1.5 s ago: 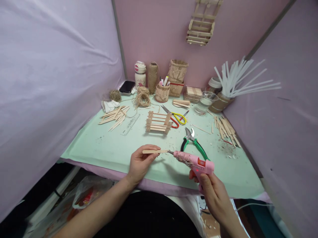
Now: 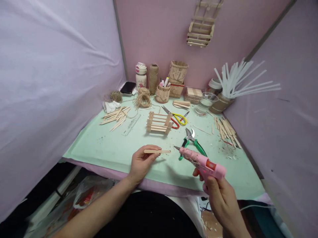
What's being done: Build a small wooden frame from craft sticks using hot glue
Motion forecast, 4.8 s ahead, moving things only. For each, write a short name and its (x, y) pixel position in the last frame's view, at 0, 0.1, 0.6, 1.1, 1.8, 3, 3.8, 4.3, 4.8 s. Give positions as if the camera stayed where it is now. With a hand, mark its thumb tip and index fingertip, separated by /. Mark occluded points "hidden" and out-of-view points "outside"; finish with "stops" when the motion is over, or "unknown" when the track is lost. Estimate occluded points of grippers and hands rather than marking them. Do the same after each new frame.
pink hot glue gun: (206, 167) (200, 169) (185, 169) (185, 169) (187, 167) (230, 176) stops
flat wooden craft stick: (158, 151) (156, 152) (157, 155) (156, 155) (157, 154) (162, 142) (156, 125) stops
left hand: (158, 153)/(158, 150) (159, 153)/(159, 150) (161, 157)/(161, 153) (161, 157)/(162, 153) (160, 156)/(161, 152) (163, 142)/(160, 143) (150, 135)/(146, 131) (150, 126)/(149, 119) (150, 124)/(150, 120)
right hand: (206, 175)/(196, 175) (200, 178)/(190, 180) (186, 180)/(178, 177) (187, 178)/(178, 179) (188, 176)/(180, 177) (191, 156)/(189, 153) (164, 125)/(164, 127) (165, 123)/(163, 126) (164, 122)/(163, 125)

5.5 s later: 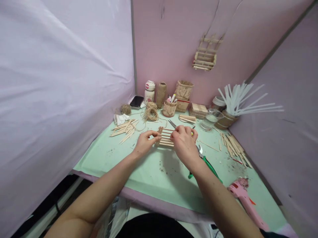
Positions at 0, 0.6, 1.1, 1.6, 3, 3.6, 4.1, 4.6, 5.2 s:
right hand: (174, 138)/(173, 140) (188, 140)/(186, 137) (178, 140)/(176, 138) (177, 138)/(176, 139) (177, 138)/(176, 140) (177, 143)/(177, 137) (178, 139)/(177, 139) (178, 139)/(178, 141) (177, 140)/(175, 139)

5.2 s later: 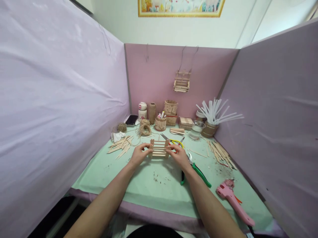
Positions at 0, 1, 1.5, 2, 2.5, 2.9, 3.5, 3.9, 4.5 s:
left hand: (152, 149)/(153, 146) (153, 149)/(152, 149) (151, 151)/(149, 143) (156, 155)/(151, 140) (154, 150)/(153, 143) (154, 150)/(150, 140) (158, 163)/(154, 145) (159, 164)/(156, 147) (160, 167)/(157, 146)
right hand: (167, 150)/(166, 149) (168, 150)/(169, 153) (168, 152)/(170, 147) (167, 155)/(168, 141) (169, 148)/(168, 143) (171, 146)/(170, 143) (166, 151)/(167, 145) (160, 161)/(169, 139) (161, 163)/(170, 138)

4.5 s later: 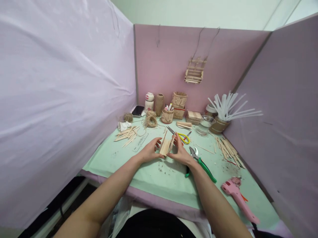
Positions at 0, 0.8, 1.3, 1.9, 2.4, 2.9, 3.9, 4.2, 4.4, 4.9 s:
pointed wooden craft stick: hidden hidden hidden (141, 146) (165, 160) (164, 164) (161, 163) stops
left hand: (165, 158)/(163, 138) (160, 161)/(160, 138) (125, 142)/(126, 143) (136, 148)/(136, 149) (157, 159)/(158, 159) (162, 156)/(159, 136) (158, 142)/(162, 139) (156, 144)/(159, 137) (146, 138)/(149, 137) (158, 145)/(157, 148)
right hand: (166, 155)/(177, 131) (167, 156)/(178, 132) (169, 155)/(180, 132) (180, 147)/(184, 137) (174, 160)/(173, 163) (173, 162)/(170, 166) (170, 145)/(173, 136) (173, 144)/(172, 143) (174, 142)/(172, 145) (174, 140)/(171, 144)

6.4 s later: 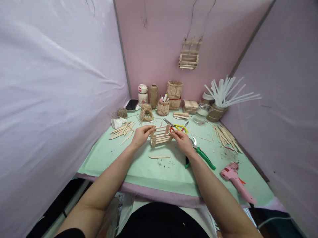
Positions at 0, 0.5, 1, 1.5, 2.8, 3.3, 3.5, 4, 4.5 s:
pointed wooden craft stick: (159, 157) (159, 157) (161, 158) (153, 159) (149, 143) (150, 144) stops
left hand: (154, 129)/(156, 128) (147, 127)/(148, 125) (158, 160)/(160, 159) (148, 161)/(150, 164) (153, 142)/(149, 142) (153, 143)/(150, 142) (153, 143)/(150, 143) (154, 143)/(151, 139) (156, 144)/(153, 139)
right hand: (172, 133)/(170, 136) (176, 133)/(178, 131) (179, 138)/(179, 138) (179, 140)/(179, 139) (175, 133)/(176, 135) stops

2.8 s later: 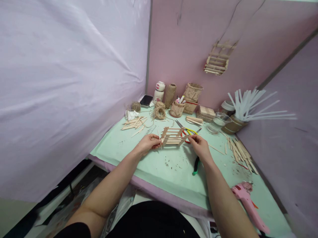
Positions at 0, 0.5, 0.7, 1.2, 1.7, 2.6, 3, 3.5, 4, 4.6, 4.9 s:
pointed wooden craft stick: (160, 141) (160, 142) (160, 142) (162, 141) (162, 141) (162, 142) (163, 142) (163, 141) (163, 141) (153, 143) (164, 157)
green-handled cutters: (196, 163) (196, 163) (196, 163) (196, 163) (196, 163) (196, 163) (196, 163) (196, 163) (196, 163) (196, 163) (204, 157)
left hand: (164, 140)/(160, 139) (163, 141)/(160, 140) (164, 142)/(160, 141) (165, 142)/(161, 137) (166, 143)/(163, 137) (165, 143)/(167, 141) (166, 142)/(167, 141) (166, 142)/(167, 137) (167, 142)/(166, 137) (157, 145)/(155, 139) (166, 164)/(163, 162)

